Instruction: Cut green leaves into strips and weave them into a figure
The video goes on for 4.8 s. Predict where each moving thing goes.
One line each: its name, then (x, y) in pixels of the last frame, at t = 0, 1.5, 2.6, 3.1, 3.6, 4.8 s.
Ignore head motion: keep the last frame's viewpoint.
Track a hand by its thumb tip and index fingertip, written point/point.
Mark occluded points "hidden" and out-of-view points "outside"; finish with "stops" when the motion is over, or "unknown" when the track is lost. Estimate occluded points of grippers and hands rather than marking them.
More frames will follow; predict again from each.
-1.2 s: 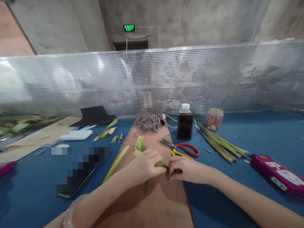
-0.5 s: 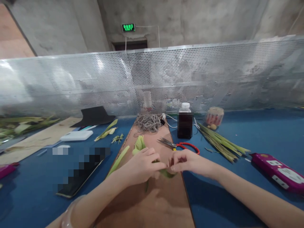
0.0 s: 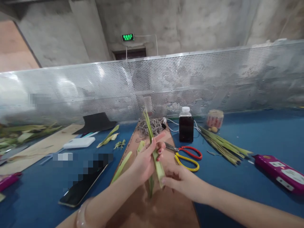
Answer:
long tapered green leaf: (154, 151) (149, 144) (151, 149) (147, 145) hidden (132, 133)
left hand: (155, 138)/(162, 132) (163, 155)/(161, 152) (164, 156)/(165, 159) (162, 153)/(163, 157) unknown
right hand: (161, 176)/(160, 179) (168, 161)/(169, 173) (169, 159)/(166, 160) (168, 158)/(163, 157) (186, 152)/(188, 154) (176, 158)/(172, 159)

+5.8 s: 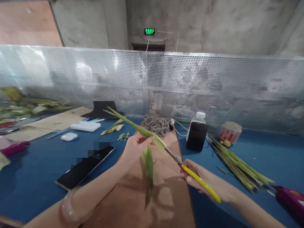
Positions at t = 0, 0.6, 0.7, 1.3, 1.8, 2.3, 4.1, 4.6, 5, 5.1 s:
scissors with red and yellow handles: (189, 172) (188, 172) (187, 173) (188, 174) (184, 179) (180, 181) (183, 184) stops
left hand: (154, 137)/(155, 136) (154, 138)/(155, 137) (154, 138)/(155, 137) (155, 140)/(155, 139) (153, 137)/(155, 136) (152, 136)/(155, 138) (153, 138)/(156, 139) (153, 138)/(157, 141) (153, 138)/(156, 145) (153, 138)/(156, 147)
right hand: (183, 177)/(183, 175) (181, 177)/(184, 175) (181, 178)/(184, 176) (181, 177)/(181, 175) (175, 178)/(182, 180) (173, 182)/(179, 186) (176, 184)/(176, 189) (173, 185)/(183, 194) (174, 184)/(186, 192) (174, 185)/(186, 192)

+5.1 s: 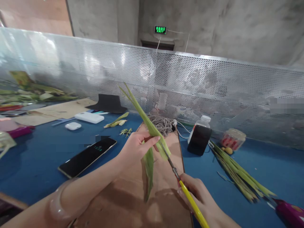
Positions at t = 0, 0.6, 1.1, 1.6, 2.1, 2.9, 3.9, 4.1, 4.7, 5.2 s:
long tapered green leaf: (147, 122) (138, 116) (155, 131) (138, 122) (138, 122) (146, 126) (151, 129) (151, 130) (153, 132) (153, 132)
scissors with red and yellow handles: (183, 187) (186, 179) (190, 167) (190, 175) (191, 177) (190, 180) (187, 180) stops
left hand: (159, 137)/(160, 146) (150, 125)/(153, 127) (163, 146)/(166, 146) (149, 127)/(150, 125) (151, 128)/(152, 126) (158, 138)/(160, 133) (162, 144)/(165, 136) (162, 145)/(165, 136) (161, 144)/(162, 133) (159, 144)/(162, 132)
right hand: (176, 186)/(186, 195) (179, 178)/(180, 181) (189, 166)/(191, 165) (188, 176)/(181, 174) (186, 178)/(180, 179) (182, 179)/(178, 180) (180, 178)/(179, 182) (181, 178)/(181, 184) (178, 178)/(183, 188) (178, 179)/(183, 189)

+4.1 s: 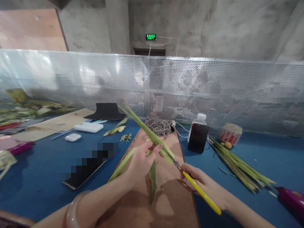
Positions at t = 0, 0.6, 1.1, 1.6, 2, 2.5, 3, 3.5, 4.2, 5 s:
long tapered green leaf: (149, 132) (151, 134) (151, 134) (150, 134) (150, 134) (142, 130) (159, 141) (163, 147) (172, 153) (172, 160)
scissors with red and yellow handles: (187, 175) (186, 177) (186, 177) (185, 178) (185, 177) (190, 170) (192, 168) (193, 166) stops
left hand: (160, 145)/(163, 137) (160, 145)/(160, 133) (158, 144)/(160, 133) (158, 145)/(160, 133) (159, 145)/(160, 134) (150, 136)/(149, 127) (164, 149)/(163, 147) (166, 154)/(166, 154) (170, 160)/(166, 167) (171, 163)/(171, 169)
right hand: (181, 175)/(183, 181) (179, 175)/(185, 185) (178, 176)/(184, 185) (179, 177)/(187, 187) (179, 178)/(189, 187) (185, 171)/(191, 174) (190, 163)/(193, 165) (165, 161)/(165, 165) (169, 161)/(173, 168) (173, 165)/(175, 175)

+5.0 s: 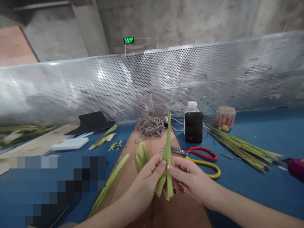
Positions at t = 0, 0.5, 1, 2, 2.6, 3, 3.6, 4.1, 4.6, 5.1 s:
long tapered green leaf: (167, 158) (168, 162) (169, 169) (171, 175) (171, 182) (172, 184) (171, 186) (172, 187) (171, 189) (172, 192)
left hand: (167, 161)/(169, 169) (169, 164)/(171, 174) (166, 167)/(170, 177) (168, 168)/(173, 177) (171, 171)/(170, 181) (173, 173)/(176, 180) (173, 171)/(174, 180) (174, 176)/(179, 179) (172, 170)/(174, 180) (173, 174)/(176, 182)
right hand: (168, 164)/(174, 176) (169, 170)/(170, 176) (168, 169)/(168, 182) (171, 172)/(175, 184) (171, 180)/(176, 189) (172, 176)/(180, 189) (170, 176)/(174, 190) (173, 179)/(177, 189) (169, 179)/(172, 190) (172, 184)/(175, 193)

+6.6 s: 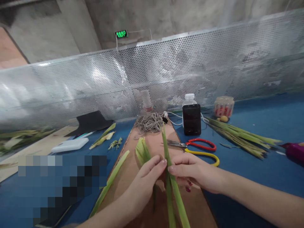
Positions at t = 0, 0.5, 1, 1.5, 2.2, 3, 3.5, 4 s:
long tapered green leaf: (172, 189) (171, 190) (173, 192) (169, 194) (171, 195) (171, 197) (172, 200) (171, 202)
left hand: (163, 162)/(166, 162) (167, 160)/(165, 171) (168, 163)/(170, 171) (166, 160)/(167, 170) (169, 163)/(170, 175) (169, 161)/(164, 171) (169, 163)/(170, 168) (167, 161)/(165, 171)
right hand: (168, 169)/(180, 178) (167, 166)/(176, 173) (169, 170)/(177, 175) (166, 170)/(177, 177) (169, 170)/(179, 177) (168, 169)/(175, 173) (171, 172)/(179, 173) (169, 166)/(178, 172)

